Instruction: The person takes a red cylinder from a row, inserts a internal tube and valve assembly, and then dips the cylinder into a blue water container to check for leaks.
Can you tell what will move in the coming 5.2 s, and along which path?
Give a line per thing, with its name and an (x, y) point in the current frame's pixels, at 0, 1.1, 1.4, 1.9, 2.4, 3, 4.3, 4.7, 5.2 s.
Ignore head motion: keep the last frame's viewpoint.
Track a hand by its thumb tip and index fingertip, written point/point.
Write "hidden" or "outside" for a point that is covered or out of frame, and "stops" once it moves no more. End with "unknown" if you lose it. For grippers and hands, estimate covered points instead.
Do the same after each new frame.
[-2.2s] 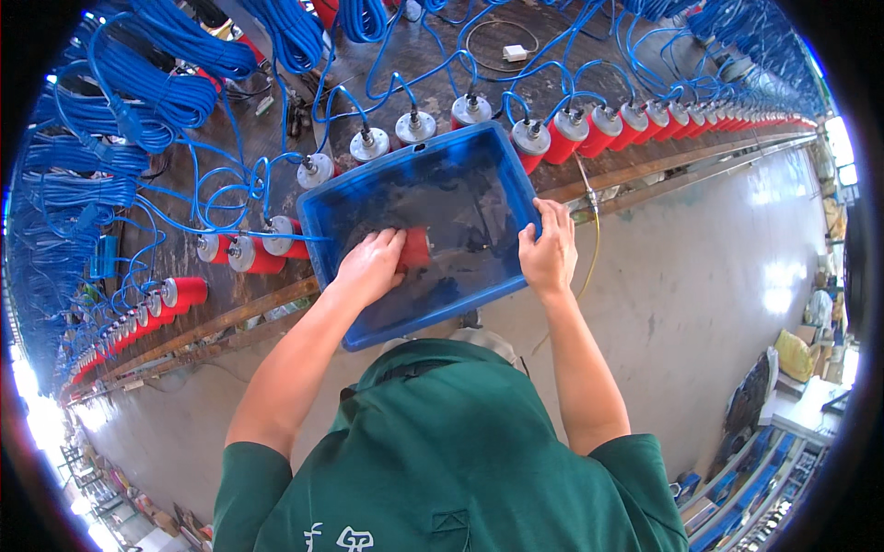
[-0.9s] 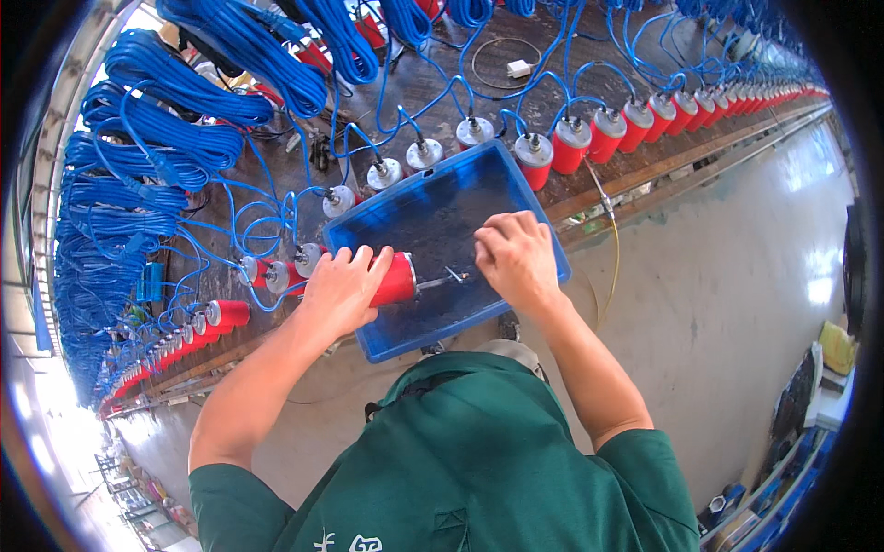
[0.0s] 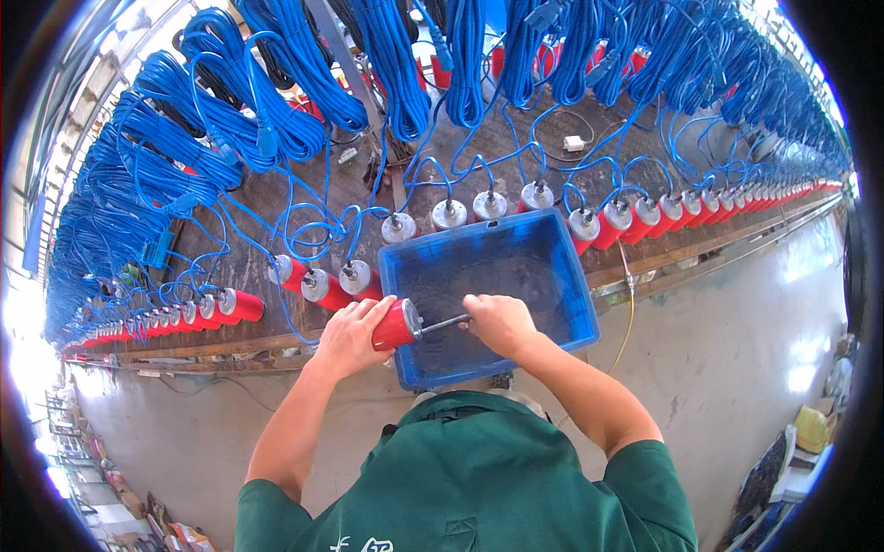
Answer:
red cylinder with blue cable: (384, 327) (387, 330) (388, 328) (389, 329) (389, 330) (391, 330) (395, 335) (310, 338) (275, 299)
metal tube and valve assembly: (447, 324) (455, 329) (452, 329) (454, 330) (444, 334) (439, 336) (443, 323) (490, 312) (504, 329)
left hand: (389, 349)/(393, 292) (389, 350)/(397, 294) (388, 349)/(398, 293) (387, 349)/(399, 294) (388, 350)/(401, 295) (386, 351)/(402, 296) (367, 331)/(376, 324) (305, 331)/(290, 324) (284, 289)/(256, 281)
right hand: (462, 330)/(476, 312) (464, 332)/(474, 327) (468, 328)/(455, 315) (461, 341)/(467, 321) (445, 337)/(453, 331) (444, 344)/(454, 335) (420, 347)/(426, 311) (467, 322)/(476, 299) (484, 329)/(494, 314)

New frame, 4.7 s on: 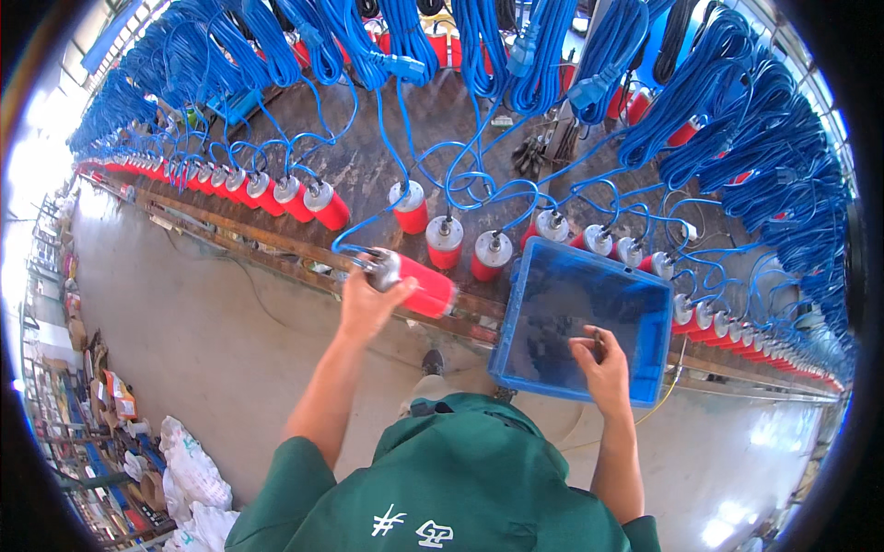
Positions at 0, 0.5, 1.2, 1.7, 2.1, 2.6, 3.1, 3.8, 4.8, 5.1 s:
red cylinder with blue cable: (414, 284) (365, 217) (365, 213) (364, 214) (364, 214) (365, 215) (362, 213) stops
red cylinder with blue cable: (409, 206) (409, 206) (409, 206) (409, 206) (409, 206) (409, 206) (409, 206) (409, 206) (492, 331) (498, 324)
metal tube and valve assembly: (595, 344) (600, 364) (604, 361) (607, 370) (611, 377) (615, 383) (609, 382) (599, 376) (596, 370) (585, 364)
left hand: (415, 275)/(397, 259) (382, 212)/(352, 189) (389, 204)/(379, 189) (366, 153)/(360, 132) (404, 209)/(381, 180) (384, 217)/(350, 213) (386, 215)/(352, 208) (424, 213)/(400, 175) (453, 303)/(464, 305) (456, 292)/(468, 296)
right hand: (575, 343)/(585, 325) (585, 356)/(594, 345) (593, 348)/(597, 342) (600, 358)/(602, 352) (601, 364)/(603, 358) (605, 371)/(607, 365) (601, 370)/(602, 365) (595, 376)/(600, 365) (603, 376)/(603, 362) (595, 369)/(591, 357)

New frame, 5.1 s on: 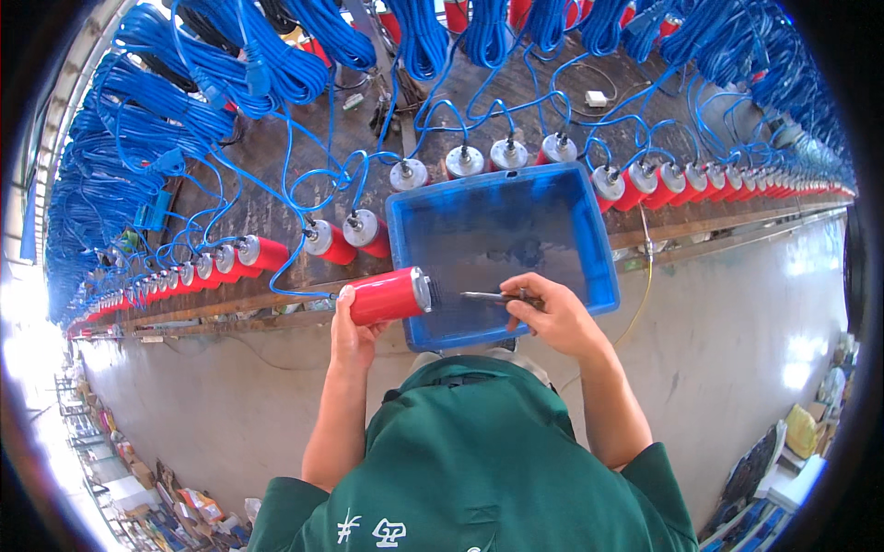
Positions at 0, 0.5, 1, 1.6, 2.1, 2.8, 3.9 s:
metal tube and valve assembly: (500, 297) (462, 272) (459, 262) (462, 270) stops
right hand: (513, 299)/(507, 286) (473, 276)/(469, 264) (471, 261)/(468, 252) (489, 266)/(481, 253) (484, 243)/(490, 264) (482, 255)/(488, 259) (474, 251)/(471, 249)

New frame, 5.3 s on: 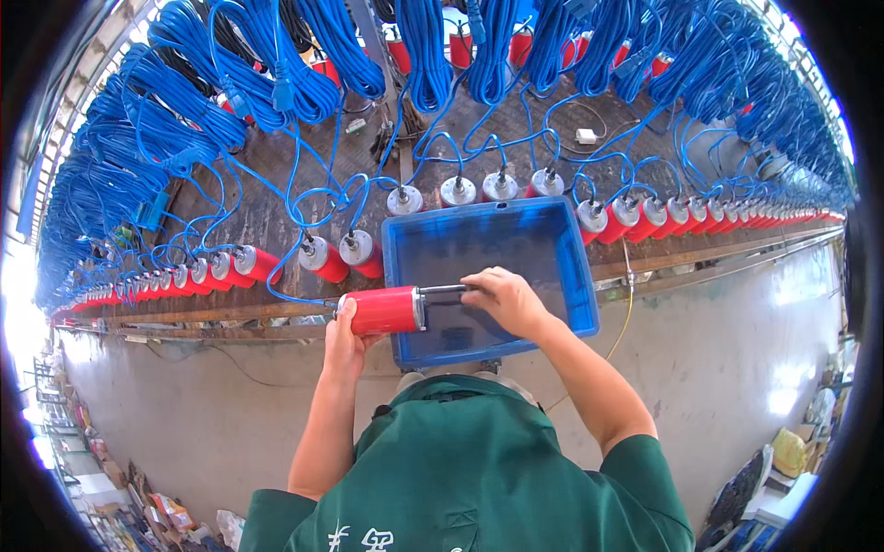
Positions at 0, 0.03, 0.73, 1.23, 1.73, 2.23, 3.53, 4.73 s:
red cylinder with blue cable: (383, 310) (383, 310) (381, 312) (377, 311) (377, 309) (372, 313) (383, 309) (460, 285)
metal tube and valve assembly: (452, 288) (452, 290) (449, 290) (444, 288) (445, 282) (439, 284) (452, 279) (519, 268)
metal air chuck with yellow hose: (628, 266) (628, 266) (628, 266) (628, 266) (625, 258) (634, 262) (498, 310) (644, 284)
left hand: (349, 295)/(370, 295) (349, 295)/(370, 295) (346, 295)/(364, 294) (339, 293)/(357, 290) (333, 295)/(353, 292) (331, 299)/(349, 296) (351, 296)/(370, 294) (446, 282)/(440, 280)
right hand: (464, 290)/(464, 274) (463, 285)/(463, 276) (456, 277)/(462, 285) (458, 300)/(453, 276) (622, 261)/(628, 256) (634, 260)/(628, 250) (489, 258)/(480, 264) (643, 309)/(645, 300)

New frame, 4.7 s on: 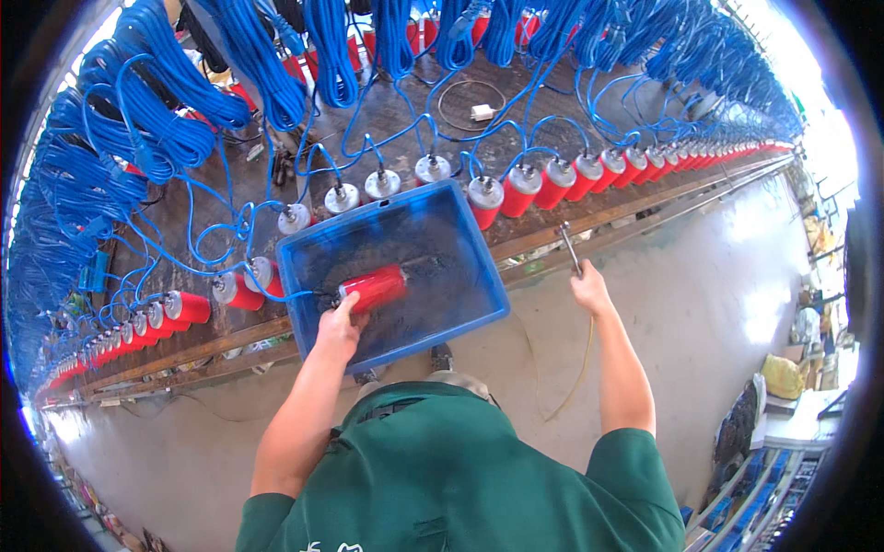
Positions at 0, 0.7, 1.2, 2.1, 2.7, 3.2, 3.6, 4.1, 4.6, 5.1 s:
metal air chuck with yellow hose: (572, 250) (549, 229) (544, 237) stops
left hand: (357, 288)/(354, 287) (362, 333)/(357, 316) (362, 337)/(361, 326) (365, 338)/(364, 328) (365, 338)/(364, 327) (364, 337)/(363, 328) (364, 337)/(363, 328) (363, 338)/(363, 328) (363, 337)/(362, 328) (366, 308)/(363, 287)
right hand: (576, 275)/(578, 265) (558, 250)/(556, 230) (503, 261)/(507, 242) (502, 263)/(501, 248) stops

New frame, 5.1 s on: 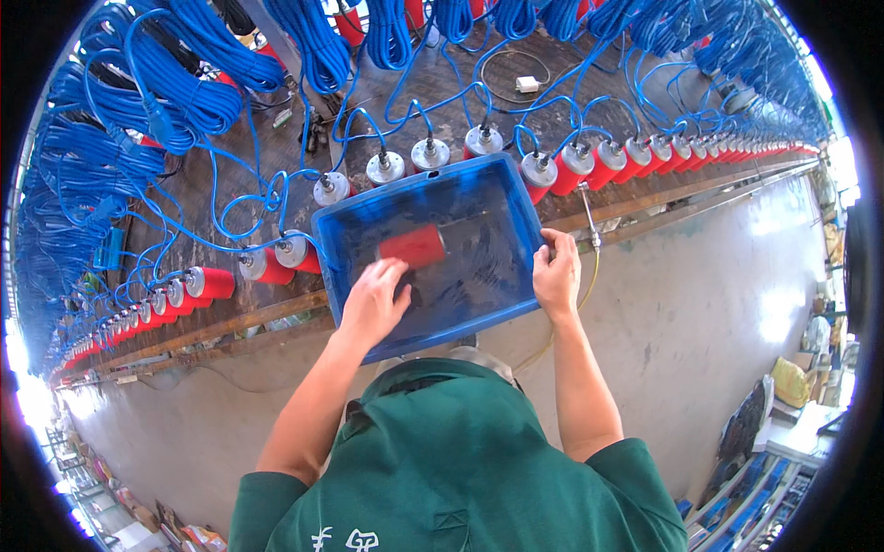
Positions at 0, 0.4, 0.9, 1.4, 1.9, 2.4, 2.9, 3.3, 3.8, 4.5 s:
red cylinder with blue cable: (412, 248) (412, 246) (407, 252) (368, 270) (340, 311) (345, 311) (346, 313) (347, 313) (354, 313) (340, 313)
metal tube and valve assembly: (466, 218) (464, 227) (461, 236) (439, 248) (404, 274) (413, 270) (423, 269) (422, 268) (426, 269) (414, 275)
left hand: (408, 285)/(405, 262) (411, 265)/(413, 224) (400, 273)/(411, 223) (353, 293)/(378, 233) (348, 329)/(351, 274) (353, 331)/(357, 272) (354, 328)/(357, 271) (353, 327)/(357, 272) (357, 329)/(362, 272) (351, 331)/(354, 275)
right hand: (544, 245)/(545, 229) (540, 245)/(543, 228) (535, 244)/(538, 228) (466, 246)/(473, 234) (413, 288)/(425, 285) (422, 253)/(411, 255) (430, 271)/(450, 266) (433, 262)/(422, 262) (431, 276)/(441, 260) (431, 257)/(433, 280)

